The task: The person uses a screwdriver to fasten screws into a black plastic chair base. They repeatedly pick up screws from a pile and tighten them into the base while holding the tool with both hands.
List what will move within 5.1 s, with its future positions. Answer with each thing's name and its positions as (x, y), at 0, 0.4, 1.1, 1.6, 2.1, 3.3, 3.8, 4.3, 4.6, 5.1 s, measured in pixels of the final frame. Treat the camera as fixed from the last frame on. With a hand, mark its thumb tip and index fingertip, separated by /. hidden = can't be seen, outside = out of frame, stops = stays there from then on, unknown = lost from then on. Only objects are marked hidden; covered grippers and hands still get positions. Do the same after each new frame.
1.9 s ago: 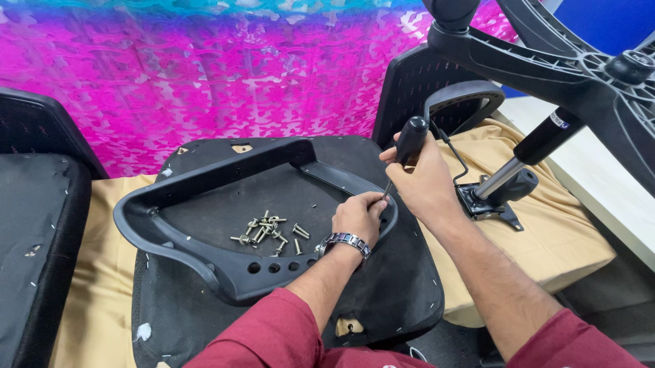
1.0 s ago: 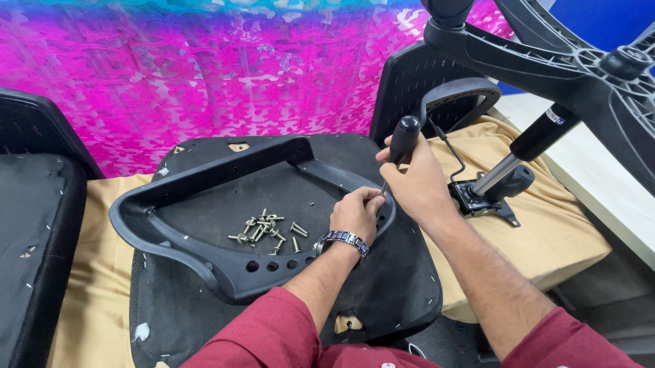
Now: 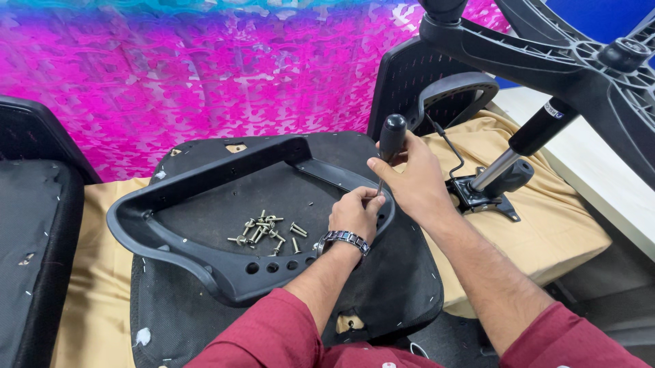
right hand: (373, 162)/(386, 142) (371, 164)/(384, 142) (384, 162)/(389, 136) (373, 161)/(387, 141) (373, 162)/(383, 148) (378, 163)/(383, 147) (384, 167)/(389, 136) (383, 158)/(390, 134) (386, 160)/(393, 130) (384, 158)/(388, 135)

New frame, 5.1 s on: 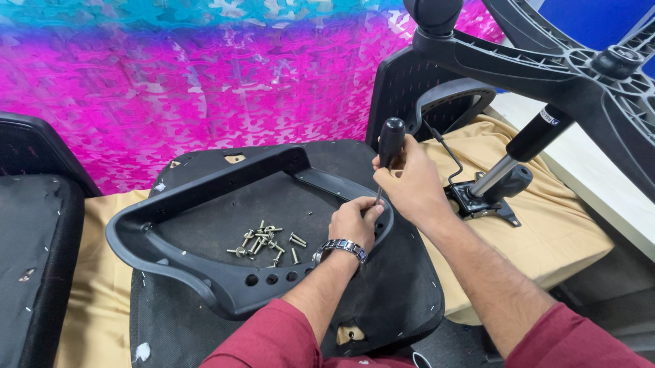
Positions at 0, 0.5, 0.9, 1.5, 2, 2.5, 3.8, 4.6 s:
black-handled screwdriver: (389, 150) (391, 150) (389, 149) (392, 152) (388, 154) (380, 158) (381, 161) (385, 154)
right hand: (378, 168)/(382, 145) (378, 168)/(382, 143) (376, 166)/(379, 144) (372, 168)/(385, 153) (371, 172)/(381, 160) (364, 175)/(375, 159) (366, 179)/(374, 163) (367, 171)/(381, 152)

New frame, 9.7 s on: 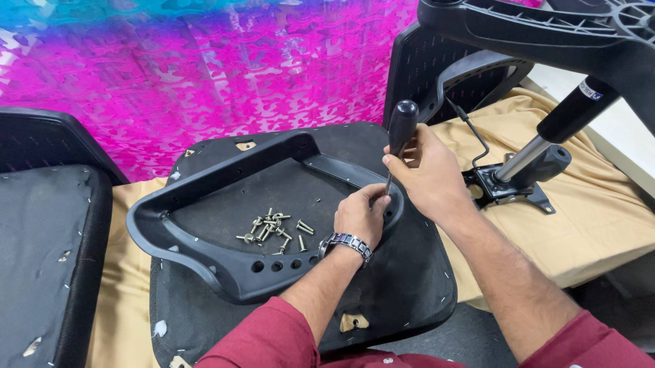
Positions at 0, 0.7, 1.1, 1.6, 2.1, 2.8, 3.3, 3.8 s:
black-handled screwdriver: (399, 136) (409, 142) (407, 140) (396, 140) (386, 139) (392, 136) stops

